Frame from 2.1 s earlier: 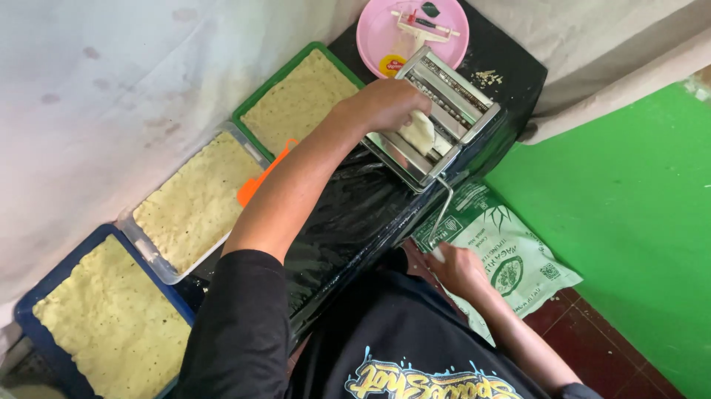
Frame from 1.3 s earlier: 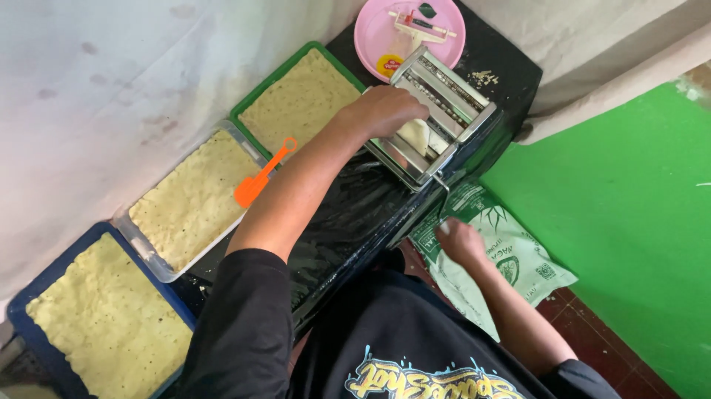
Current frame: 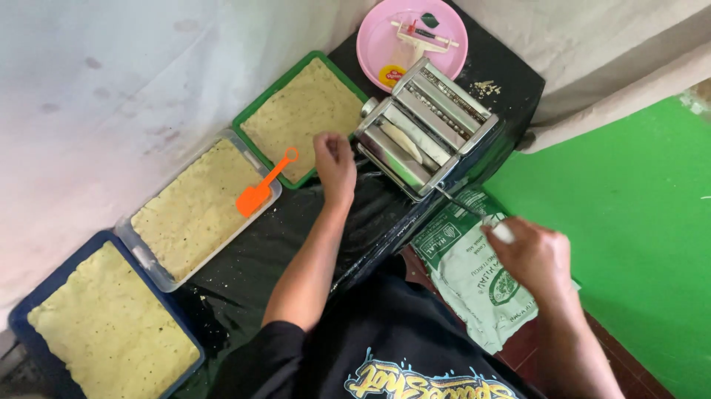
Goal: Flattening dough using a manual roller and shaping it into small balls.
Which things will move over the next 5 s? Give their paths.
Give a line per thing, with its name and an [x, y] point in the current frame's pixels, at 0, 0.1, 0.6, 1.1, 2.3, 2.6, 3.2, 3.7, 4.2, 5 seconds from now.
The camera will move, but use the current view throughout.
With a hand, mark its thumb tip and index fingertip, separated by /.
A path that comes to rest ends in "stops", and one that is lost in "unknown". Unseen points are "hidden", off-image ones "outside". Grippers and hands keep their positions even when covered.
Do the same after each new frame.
piece of pale dough: [401, 140] [400, 139] [396, 137] [397, 135] [372, 168] [362, 162] [370, 164] [375, 171] [370, 190] [357, 206]
metal crank handle with white grip: [478, 215] [497, 192] [435, 224] [500, 181] [445, 210] [444, 225] [470, 182] [468, 184] [438, 219] [449, 204]
left hand: [347, 139]/[343, 138] [356, 157]/[360, 156] [371, 146]/[383, 143] [379, 157]/[378, 153] [357, 180]/[350, 163] [395, 174]/[402, 156] [396, 172]/[399, 158] [372, 185]/[380, 165] [365, 200]/[375, 175] [346, 202]/[357, 198]
right hand: [484, 227]/[501, 227] [506, 193]/[522, 191] [426, 250]/[439, 254] [507, 183]/[523, 179] [440, 226]/[450, 229] [441, 257]/[458, 255] [476, 185]/[489, 187] [473, 190]/[484, 192] [428, 245]/[442, 246] [442, 219]/[452, 222]

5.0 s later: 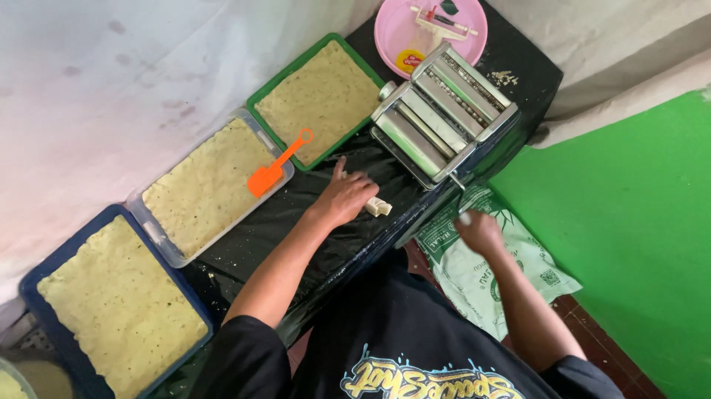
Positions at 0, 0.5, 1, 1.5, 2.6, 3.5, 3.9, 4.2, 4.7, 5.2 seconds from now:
piece of pale dough: [369, 201] [376, 159] [368, 192] [357, 208] [370, 212] [355, 213] [354, 223] [355, 233] [353, 223] [355, 218]
metal crank handle with white grip: [461, 203] [449, 222] stops
left hand: [358, 196]/[368, 192] [378, 160]/[374, 140] [372, 194]/[362, 164] [366, 230]/[353, 186] [365, 213]/[349, 189] [337, 198]/[340, 192] [324, 202]/[340, 211] [348, 197]/[350, 206] [311, 202]/[337, 211] [335, 187]/[350, 192]
right hand: [453, 218]/[462, 222] [445, 248]/[455, 232] [376, 208]/[374, 198] [370, 193]/[353, 197] [379, 171]/[372, 193] [361, 177]/[360, 195] [368, 181]/[360, 202] [354, 193]/[360, 204] [375, 179]/[366, 206] [366, 177]/[366, 199]

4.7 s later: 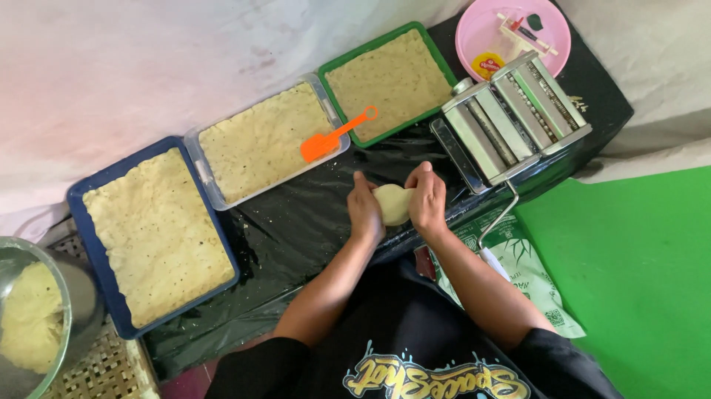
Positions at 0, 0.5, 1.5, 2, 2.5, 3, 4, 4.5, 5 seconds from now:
piece of pale dough: [393, 204] [399, 197] [402, 190] [467, 135] [507, 118] [501, 120] [496, 123] [492, 130] [490, 128]
metal crank handle with white grip: [493, 224] [493, 224] [493, 224] [493, 224] [497, 225] [541, 198] [506, 206] [536, 208] [487, 217]
left hand: [356, 176]/[377, 190] [391, 161]/[400, 171] [406, 196]/[400, 177] [459, 135]/[473, 119] [503, 112]/[520, 103] [501, 112]/[516, 100] [492, 115]/[508, 108] [488, 122]/[504, 114] [483, 120]/[497, 112]
right hand: [427, 164]/[410, 189] [419, 160]/[411, 183] [422, 152]/[424, 176] [499, 232]/[519, 226] [480, 258]/[492, 246] [554, 200]/[569, 204] [506, 214]/[514, 220] [546, 225]/[566, 224] [477, 233]/[486, 238]

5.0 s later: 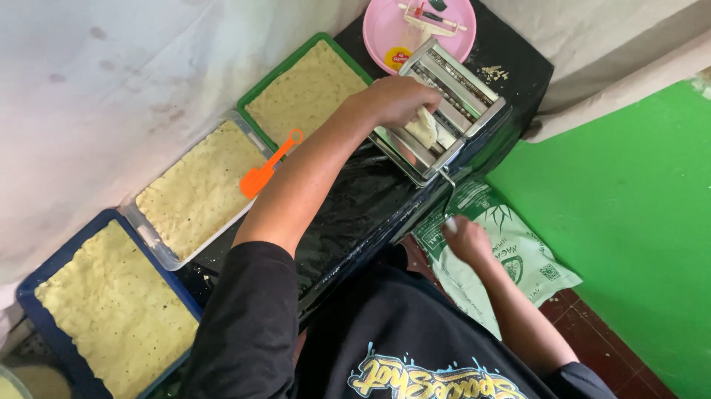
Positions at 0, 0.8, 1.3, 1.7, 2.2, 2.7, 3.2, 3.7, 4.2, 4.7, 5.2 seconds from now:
piece of pale dough: [422, 126] [422, 128] [418, 130] [410, 127] [412, 131] [415, 128] [392, 145] [385, 151] [373, 165] [377, 161] [366, 168]
metal crank handle with white grip: [448, 207] [470, 186] [476, 206] [479, 179] [454, 219] [478, 183] [473, 202] [455, 198] stops
left hand: [413, 120]/[424, 110] [410, 119]/[426, 117] [409, 128]/[423, 120] [364, 139]/[372, 137] [368, 137]/[395, 133] [363, 140]/[393, 134] [357, 142]/[381, 137] [367, 154]/[370, 144] [353, 189]/[352, 176] [336, 196]/[333, 188] [344, 190]/[340, 182]
right hand: [443, 226]/[453, 227] [474, 192]/[488, 192] [481, 225]/[502, 225] [489, 181]/[500, 183] [450, 255]/[464, 249] [483, 187]/[495, 190] [476, 227]/[494, 224] [444, 219]/[460, 216] [393, 194]/[394, 169] [398, 138]/[404, 127] [391, 161]/[384, 149]

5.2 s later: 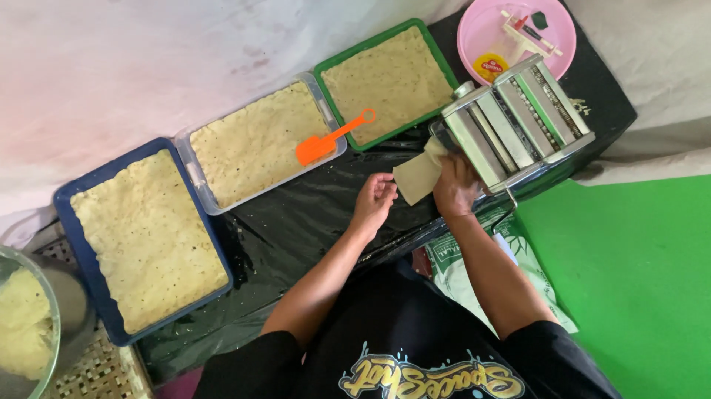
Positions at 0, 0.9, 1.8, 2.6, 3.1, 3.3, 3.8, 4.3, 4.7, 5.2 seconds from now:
piece of pale dough: [421, 173] [410, 186] [402, 195] [406, 202] [406, 211] [417, 217] [430, 216] [414, 214] [436, 220] [451, 185]
left hand: [394, 189]/[392, 179] [407, 207]/[403, 177] [386, 206]/[402, 188] [405, 207]/[407, 191] [406, 213]/[403, 185] [418, 228]/[413, 179] [435, 203]/[427, 179] [409, 180]/[401, 184] [433, 198]/[429, 182] [446, 194]/[449, 172]
right hand: [447, 172]/[445, 159] [417, 193]/[425, 168] [415, 209]/[411, 196] [415, 206]/[422, 185] [427, 219]/[428, 198] [442, 193]/[430, 181] [451, 184]/[440, 195] [425, 205]/[427, 187] [450, 182]/[443, 193] [508, 211]/[511, 207]

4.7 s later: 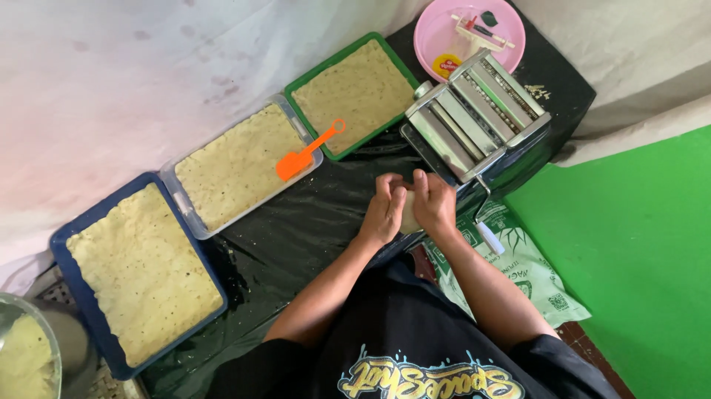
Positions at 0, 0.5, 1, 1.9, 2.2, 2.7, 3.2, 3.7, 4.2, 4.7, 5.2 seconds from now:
piece of pale dough: [409, 211] [417, 175] [458, 128] [385, 204] [370, 210] [376, 210] [372, 211] [381, 210] [422, 180] [474, 137] [471, 133]
metal crank handle with white grip: [479, 211] [479, 211] [470, 225] [464, 226] [464, 226] [464, 226] [464, 226] [464, 226] [464, 226] [473, 231] [522, 215]
left hand: [402, 190]/[398, 176] [414, 184]/[414, 163] [440, 132]/[466, 124] [382, 201]/[381, 188] [345, 186]/[355, 197] [355, 185]/[359, 174] [346, 180]/[350, 193] [382, 232]/[379, 199] [409, 181]/[417, 156] [456, 128]/[475, 128] [456, 122]/[478, 122]
right hand: [415, 172]/[413, 185] [472, 192]/[475, 187] [462, 251]/[474, 250] [399, 165]/[403, 180] [385, 174]/[382, 192] [389, 174]/[390, 193] [399, 184]/[389, 195] [398, 169]/[398, 195] [438, 203]/[459, 176] [458, 259]/[469, 249] [525, 237]/[541, 234]

